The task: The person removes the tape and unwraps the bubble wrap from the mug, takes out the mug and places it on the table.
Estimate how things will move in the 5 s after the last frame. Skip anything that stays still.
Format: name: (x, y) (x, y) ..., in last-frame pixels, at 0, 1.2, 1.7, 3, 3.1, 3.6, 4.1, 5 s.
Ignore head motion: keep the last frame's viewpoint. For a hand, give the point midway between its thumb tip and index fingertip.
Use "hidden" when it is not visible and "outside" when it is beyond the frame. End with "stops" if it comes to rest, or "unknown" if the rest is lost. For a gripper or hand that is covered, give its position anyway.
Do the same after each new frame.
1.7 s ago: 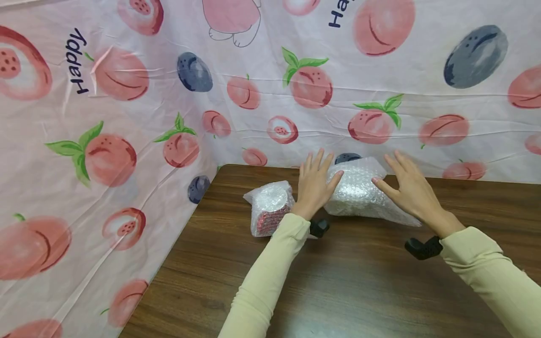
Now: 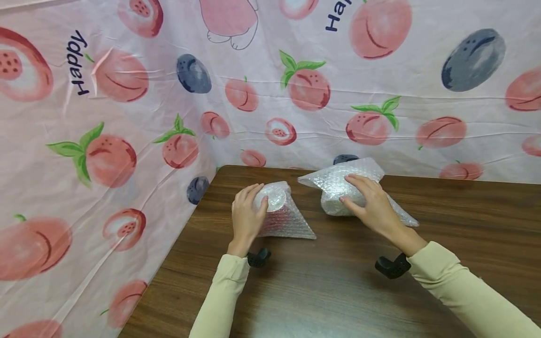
small bubble wrap sheet: (281, 212) (281, 212) (274, 210) stops
left hand: (256, 191) (247, 199) (249, 201) (251, 203) (251, 203) (251, 203) (251, 202) (253, 209)
right hand: (334, 188) (286, 206) (276, 205) (266, 206) stops

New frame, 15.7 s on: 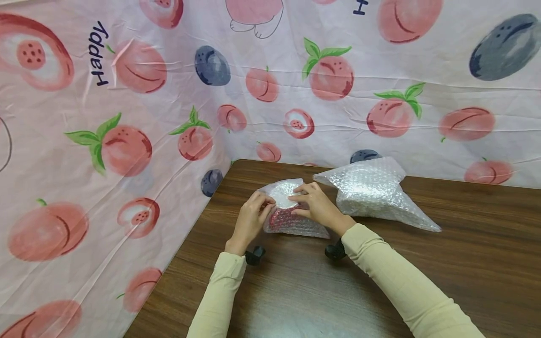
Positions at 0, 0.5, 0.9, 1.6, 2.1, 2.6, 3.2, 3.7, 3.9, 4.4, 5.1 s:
strip of clear tape: hidden hidden hidden hidden hidden hidden hidden (273, 184) (274, 182) (272, 170) (283, 165)
right hand: (280, 205) (281, 205) (281, 206) (283, 201) (284, 199) (284, 198) (283, 198) (282, 192) (283, 188) (281, 179) (283, 167)

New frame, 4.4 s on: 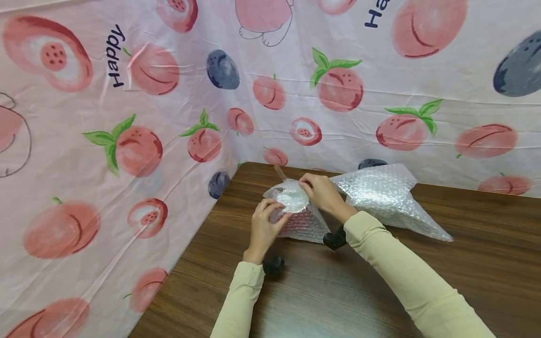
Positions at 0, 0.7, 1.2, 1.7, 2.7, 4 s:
strip of clear tape: (281, 174) (292, 168) (293, 166) hidden hidden hidden
right hand: (290, 183) (292, 171) (292, 166) (294, 164) (294, 163) (292, 173)

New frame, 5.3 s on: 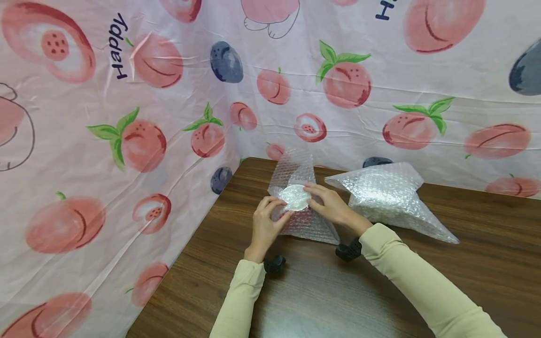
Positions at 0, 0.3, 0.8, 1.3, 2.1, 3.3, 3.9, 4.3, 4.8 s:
left hand: (280, 208) (280, 207) (280, 206) (279, 204) (273, 202) (259, 201) (245, 203) (239, 206) (232, 212)

